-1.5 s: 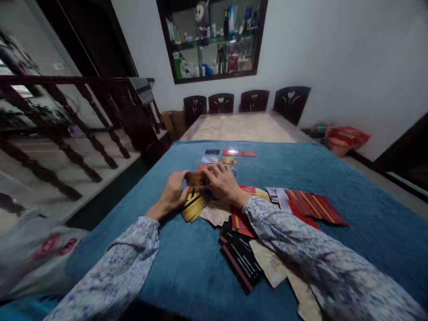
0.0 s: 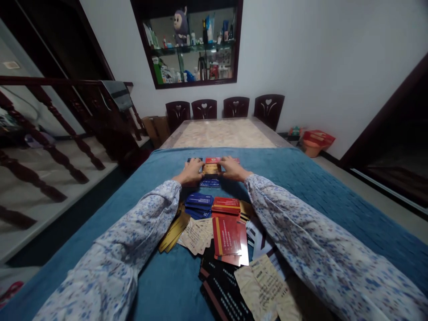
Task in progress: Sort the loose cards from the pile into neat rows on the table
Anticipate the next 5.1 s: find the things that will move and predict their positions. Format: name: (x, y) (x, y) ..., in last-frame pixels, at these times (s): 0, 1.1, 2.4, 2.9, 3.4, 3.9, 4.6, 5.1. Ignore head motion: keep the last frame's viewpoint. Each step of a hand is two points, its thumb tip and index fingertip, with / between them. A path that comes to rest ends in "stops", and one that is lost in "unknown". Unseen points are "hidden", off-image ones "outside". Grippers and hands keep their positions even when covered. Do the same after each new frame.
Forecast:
left hand: (203, 175)/(206, 168) (203, 174)/(206, 170) (201, 177)/(208, 172) (208, 190)/(216, 184) (222, 207)/(222, 205) (219, 210)/(219, 212) (218, 200)/(222, 207) (211, 196)/(224, 192)
right hand: (220, 174)/(218, 168) (219, 173)/(218, 170) (220, 176)/(216, 170) (227, 186)/(222, 179) (232, 207)/(232, 202) (235, 213)/(234, 208) (240, 201)/(234, 203) (239, 193)/(231, 188)

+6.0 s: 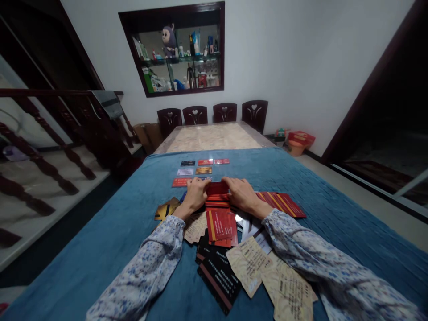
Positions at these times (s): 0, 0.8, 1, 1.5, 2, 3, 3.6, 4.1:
red card: (217, 188) (220, 183) (219, 184) (206, 181) (188, 178) (181, 182) stops
left hand: (204, 190)/(213, 184) (206, 191)/(213, 177) (206, 190)/(213, 176) (192, 187)/(201, 175) (176, 185)/(186, 174) (173, 189)/(180, 182) stops
right hand: (229, 192)/(221, 182) (230, 188)/(226, 179) (230, 189)/(226, 180) (215, 187)/(212, 177) (199, 182)/(197, 175) (190, 186)/(190, 181) stops

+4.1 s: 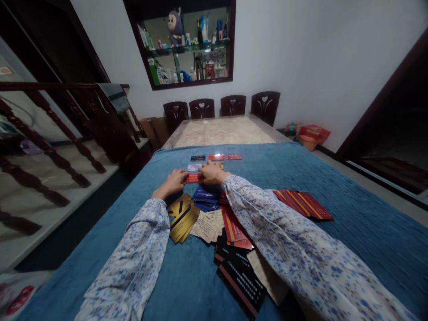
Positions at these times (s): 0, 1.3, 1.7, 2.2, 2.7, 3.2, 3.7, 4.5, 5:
blue card: (206, 194) (206, 193) (206, 194) (206, 193) (205, 195) (206, 191) (207, 189) (207, 185) (212, 176)
left hand: (182, 184)/(190, 179) (199, 197)/(202, 191) (199, 201)/(202, 198) (201, 199)/(204, 202) (194, 193)/(205, 192) (193, 193)/(204, 182) (194, 194)/(202, 184) (196, 191)/(202, 178) (200, 184)/(207, 170)
right hand: (201, 181)/(200, 176) (212, 198)/(211, 190) (211, 204)/(213, 198) (213, 203)/(212, 198) (213, 191)/(212, 194) (216, 188)/(210, 184) (217, 189)/(208, 181) (219, 190)/(209, 177) (224, 182)/(217, 169)

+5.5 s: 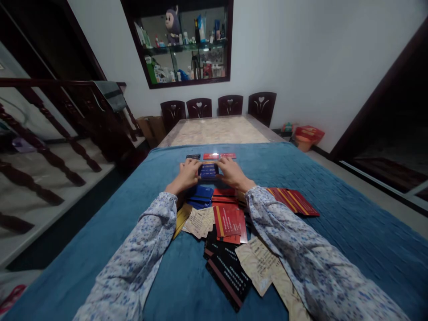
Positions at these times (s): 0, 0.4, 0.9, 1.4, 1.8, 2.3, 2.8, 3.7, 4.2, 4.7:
left hand: (197, 177)/(204, 167) (198, 180)/(205, 170) (199, 181)/(204, 175) (199, 180)/(204, 175) (198, 180)/(204, 175) (199, 179)/(204, 175) (199, 180)/(206, 177) (217, 220)/(224, 209) (229, 219)/(228, 213) (221, 219)/(229, 210)
right hand: (217, 175)/(213, 165) (216, 178)/(214, 171) (216, 179)/(215, 176) (216, 180)/(214, 175) (216, 180)/(213, 175) (216, 180)/(214, 175) (216, 178)/(215, 176) (231, 200)/(231, 202) (234, 218)/(237, 211) (237, 225)/(233, 210)

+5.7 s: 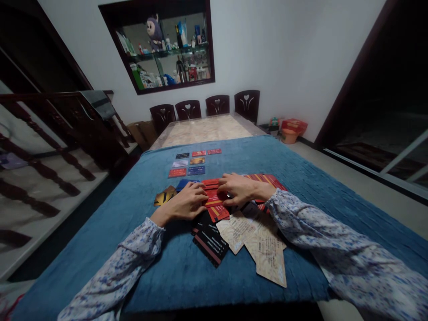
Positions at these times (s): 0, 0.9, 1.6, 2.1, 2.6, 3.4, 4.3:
red card with gold stripe: (213, 199) (212, 195) (211, 186) (210, 182) (207, 181) (206, 177) (192, 177)
left hand: (205, 208)/(207, 206) (203, 195)/(205, 198) (197, 187)/(201, 186) (196, 187)/(203, 179) (195, 183)/(200, 177) (194, 185)/(198, 169) (185, 185)/(188, 172)
right hand: (223, 205)/(224, 198) (224, 191)/(223, 194) (219, 179)/(217, 181) (218, 177)/(216, 176) (216, 184)/(211, 174) (214, 181)/(210, 170) (202, 182)/(201, 174)

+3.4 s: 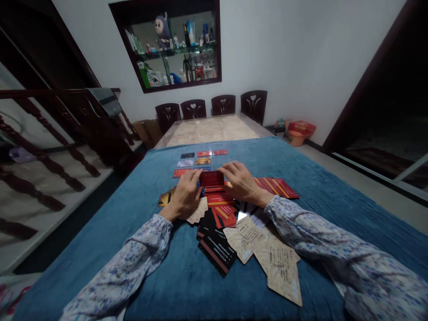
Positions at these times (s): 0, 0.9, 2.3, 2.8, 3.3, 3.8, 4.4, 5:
red card with gold stripe: (212, 178) (197, 178) (182, 173) stops
left hand: (199, 186)/(204, 170) (190, 186)/(194, 173) (175, 180)/(179, 173) (175, 180)/(179, 174) (175, 180)/(180, 172) (173, 180)/(177, 174) (166, 193)/(170, 186) (160, 210)/(165, 204)
right hand: (220, 182)/(216, 171) (208, 184)/(206, 175) (189, 178)/(191, 172) (190, 178)/(191, 174) (190, 177)/(191, 174) (190, 175)/(190, 171) (189, 185)/(186, 181) (183, 202)/(177, 197)

